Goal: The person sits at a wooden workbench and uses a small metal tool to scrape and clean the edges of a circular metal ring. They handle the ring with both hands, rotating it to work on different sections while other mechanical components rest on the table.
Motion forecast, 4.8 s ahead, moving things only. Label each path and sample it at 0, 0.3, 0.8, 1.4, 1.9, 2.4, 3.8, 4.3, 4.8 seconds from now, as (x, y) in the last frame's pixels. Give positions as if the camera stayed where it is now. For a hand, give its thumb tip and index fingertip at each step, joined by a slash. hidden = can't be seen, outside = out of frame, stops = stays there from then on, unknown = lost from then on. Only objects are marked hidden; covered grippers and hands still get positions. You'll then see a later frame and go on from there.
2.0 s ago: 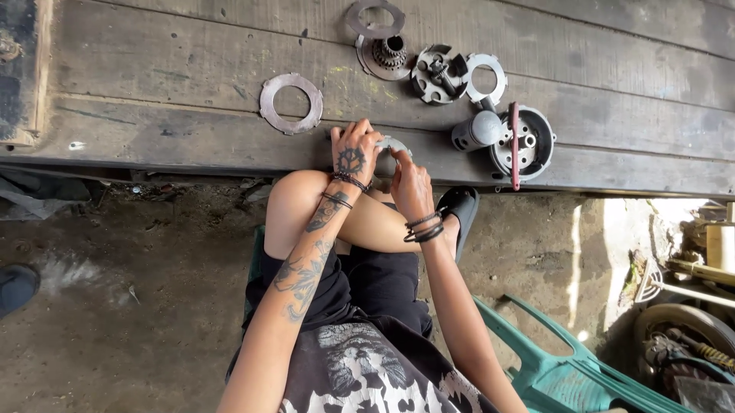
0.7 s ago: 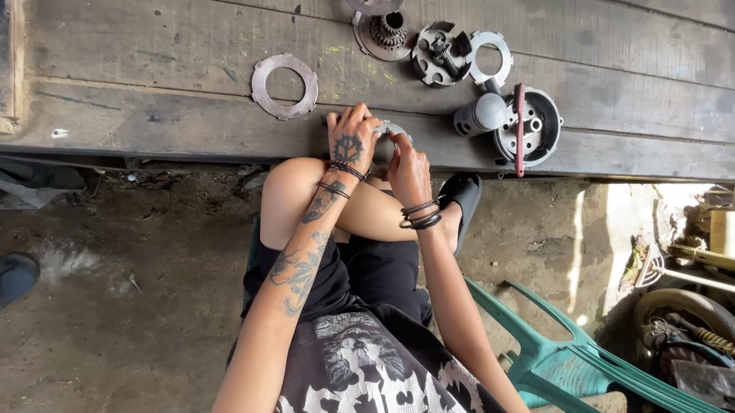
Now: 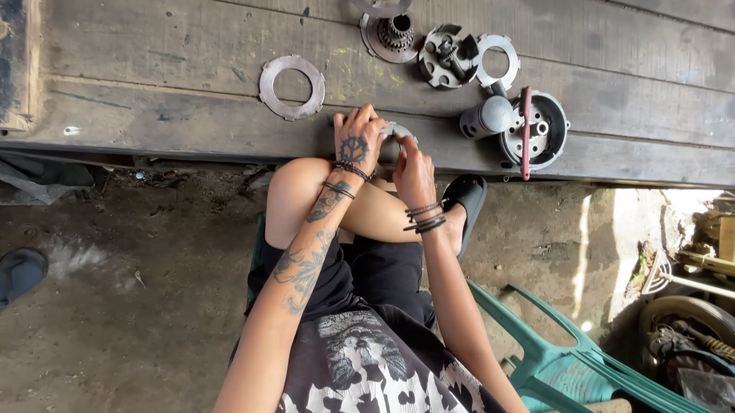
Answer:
small metal scraping tool: hidden hidden hidden hidden hidden hidden (410, 163) (445, 124) (432, 145)
right hand: (402, 156)/(396, 140) (402, 157)/(396, 141) (402, 156)/(396, 140) (402, 157)/(396, 141) (400, 155)/(396, 136) (396, 168)/(395, 133) (409, 165)/(403, 150) (424, 147)/(421, 125) (413, 125)/(409, 118)

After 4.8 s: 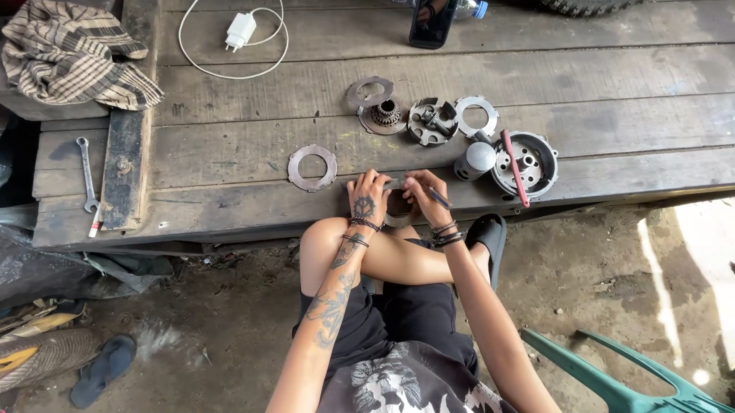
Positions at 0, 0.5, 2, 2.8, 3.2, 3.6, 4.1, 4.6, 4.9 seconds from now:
small metal scraping tool: (430, 192) (423, 193) (403, 192) stops
right hand: (409, 179)/(405, 174) (434, 221)/(412, 168) (409, 196)/(405, 193) (408, 196)/(404, 193) (408, 197)/(403, 194) (407, 198)/(402, 195) (407, 194)/(401, 191) (408, 195)/(403, 193) (409, 198)/(404, 196)

